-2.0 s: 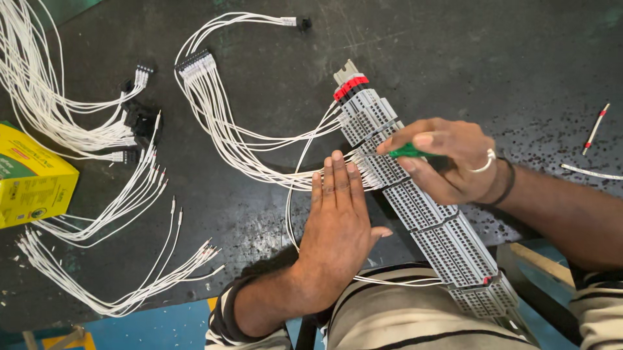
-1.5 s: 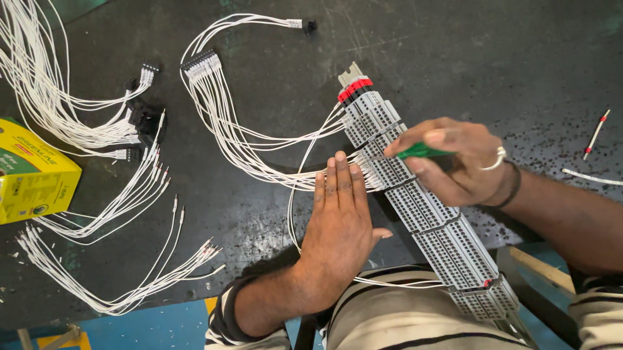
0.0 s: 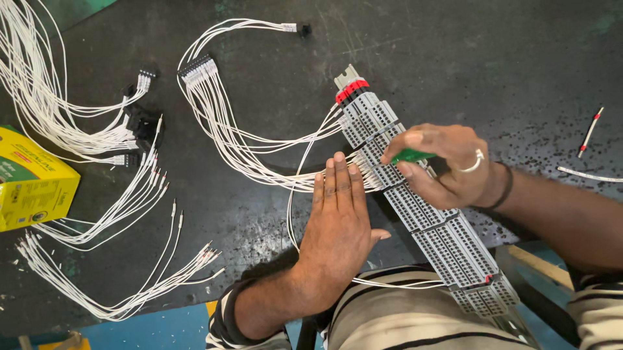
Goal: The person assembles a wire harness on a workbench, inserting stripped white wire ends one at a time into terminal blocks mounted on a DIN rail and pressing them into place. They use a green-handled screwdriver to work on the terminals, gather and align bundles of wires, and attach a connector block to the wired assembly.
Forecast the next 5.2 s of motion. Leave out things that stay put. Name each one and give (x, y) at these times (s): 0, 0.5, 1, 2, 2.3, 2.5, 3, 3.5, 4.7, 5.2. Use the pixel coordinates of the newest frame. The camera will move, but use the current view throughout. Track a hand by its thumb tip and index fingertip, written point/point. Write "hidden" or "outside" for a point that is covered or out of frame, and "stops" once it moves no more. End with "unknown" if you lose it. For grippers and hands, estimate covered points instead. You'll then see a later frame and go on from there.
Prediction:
green-handled screwdriver: (404, 157) (408, 153) (410, 163) (417, 166) (419, 161) (417, 164) (450, 94) (438, 91) (438, 106) (438, 106)
left hand: (388, 236)/(351, 167) (388, 235)/(351, 167) (390, 236)/(354, 165) (389, 236)/(354, 166) (389, 236)/(354, 166) (390, 236)/(355, 165) (389, 199)/(370, 144) (390, 158)/(373, 121) unknown
right hand: (403, 161)/(405, 130) (407, 161)/(413, 125) (410, 168)/(411, 134) (413, 169)/(415, 137) (416, 167)/(421, 132) (415, 168)/(413, 134) (425, 88)/(426, 52) (405, 70)/(409, 56) (382, 63)/(405, 55) (383, 198)/(363, 123)

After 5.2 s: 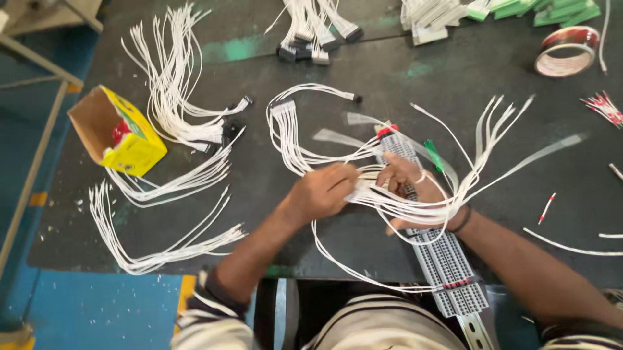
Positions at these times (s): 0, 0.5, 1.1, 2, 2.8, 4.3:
white wire harness with black connector block: (454, 202) (390, 139) (351, 220) (357, 245) (356, 242) (328, 174)
left hand: (352, 187)/(353, 181) (242, 138)/(233, 144) (346, 125)/(350, 116) (376, 181)/(380, 174) (373, 175)/(373, 174) (397, 204)/(391, 182)
right hand: (389, 215)/(386, 161) (504, 121)/(470, 151) (422, 183)/(395, 191) (396, 169)/(386, 149) (397, 162)/(385, 147) (413, 169)/(386, 158)

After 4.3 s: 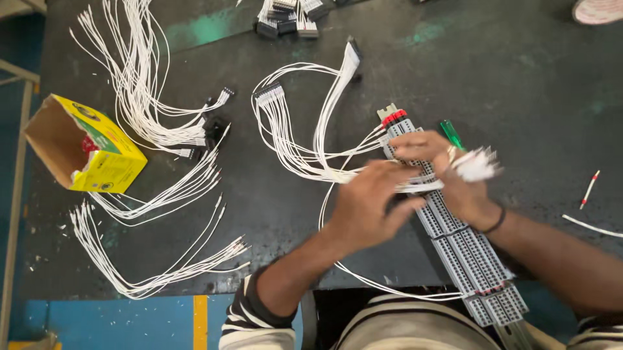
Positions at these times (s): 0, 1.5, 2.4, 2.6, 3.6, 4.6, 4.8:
green-handled screwdriver: (456, 142) (456, 142) (456, 142) (456, 142) (424, 161) (468, 128) (477, 121)
white wire harness with black connector block: (333, 175) (300, 158) (305, 155) (306, 155) (305, 156) (304, 153) (311, 150)
left hand: (418, 203)/(410, 180) (392, 179)/(387, 179) (393, 185)/(385, 182) (392, 197)/(391, 189) (399, 201)/(404, 188) (401, 196)/(397, 188) (394, 186)/(400, 179)
right hand: (435, 162)/(399, 148) (406, 176)/(408, 166) (416, 172)/(418, 153) (440, 152)/(451, 125) (426, 173)/(427, 129) (432, 174)/(426, 162) (458, 143)/(451, 139)

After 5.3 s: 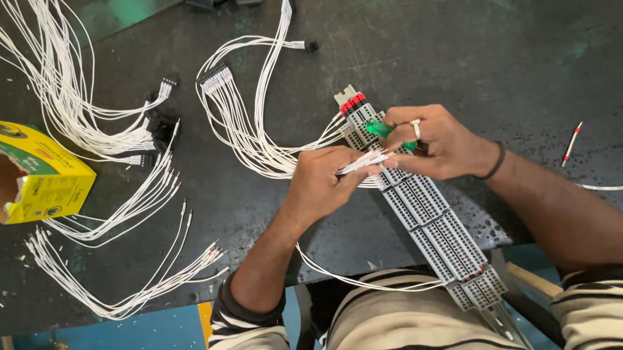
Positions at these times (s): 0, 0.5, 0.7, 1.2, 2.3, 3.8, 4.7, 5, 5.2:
green-handled screwdriver: (401, 141) (417, 97) (398, 120) (391, 125) (393, 123) (390, 121) (459, 59) (394, 129) (394, 131)
white wire harness with black connector block: (267, 144) (269, 144) (268, 145) (267, 144) (260, 137) stops
left hand: (376, 171)/(371, 158) (366, 178)/(364, 165) (368, 177)/(364, 166) (368, 176)/(363, 167) (367, 163)/(364, 153) (364, 172)/(363, 159) (368, 162)/(371, 149) (367, 166)/(362, 159) (365, 162)/(363, 155)
right hand: (389, 164)/(390, 153) (413, 114)/(407, 76) (401, 135)/(406, 77) (396, 140)/(391, 96) (396, 143)/(384, 139) (387, 135)/(385, 91) (441, 88)/(453, 51) (391, 153)/(382, 145) (387, 158)/(382, 147)

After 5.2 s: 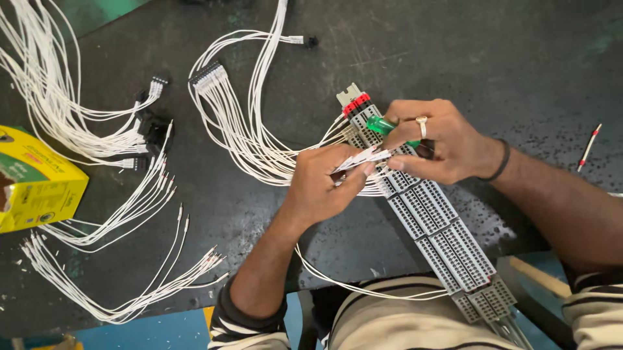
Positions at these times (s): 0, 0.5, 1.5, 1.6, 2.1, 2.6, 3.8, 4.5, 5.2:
green-handled screwdriver: (401, 137) (415, 108) (394, 150) (395, 149) (401, 144) (406, 139) (397, 146) (388, 138) (446, 114)
left hand: (369, 167)/(367, 159) (381, 196)/(379, 179) (381, 188)/(375, 171) (383, 190)/(376, 172) (386, 187)/(378, 169) (371, 175)/(372, 167) (380, 180)/(374, 168) (370, 171)/(367, 159) (372, 163)/(362, 151)
right hand: (392, 162)/(387, 150) (413, 132)/(398, 110) (386, 171)/(373, 134) (382, 189)/(362, 177) (398, 177)/(401, 164) (407, 167)/(396, 158) (395, 155)/(384, 124) (387, 149)/(378, 117) (420, 132)/(420, 126)

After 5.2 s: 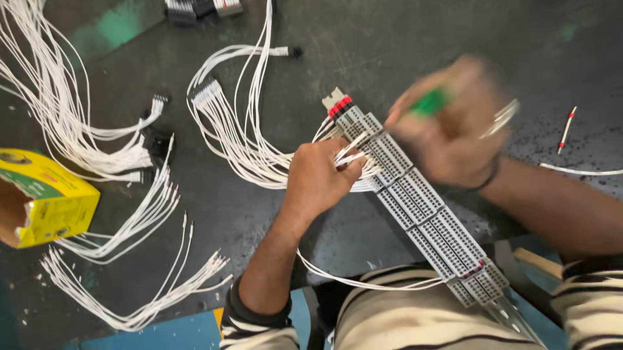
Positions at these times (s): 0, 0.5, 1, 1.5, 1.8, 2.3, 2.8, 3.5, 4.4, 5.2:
green-handled screwdriver: (419, 109) (388, 132) (388, 121) (382, 107) (369, 116) (367, 144) (440, 100) (393, 115) (377, 120) (369, 110)
left hand: (361, 162)/(351, 151) (363, 173)/(364, 160) (348, 153)/(343, 138) (353, 158)/(343, 156) (352, 159)/(343, 157) (363, 156)/(356, 146) (357, 155)/(351, 148) (353, 151)/(346, 140) (346, 145)/(342, 136) (351, 155)/(339, 153)
right hand: (398, 127)/(395, 122) (385, 161)/(376, 147) (375, 149)/(371, 136) (388, 119)/(390, 60) (372, 128)/(363, 83) (365, 149)/(357, 129) (401, 125)/(404, 102) (374, 140)/(372, 128) (365, 140)/(360, 132) (371, 121)/(366, 67)

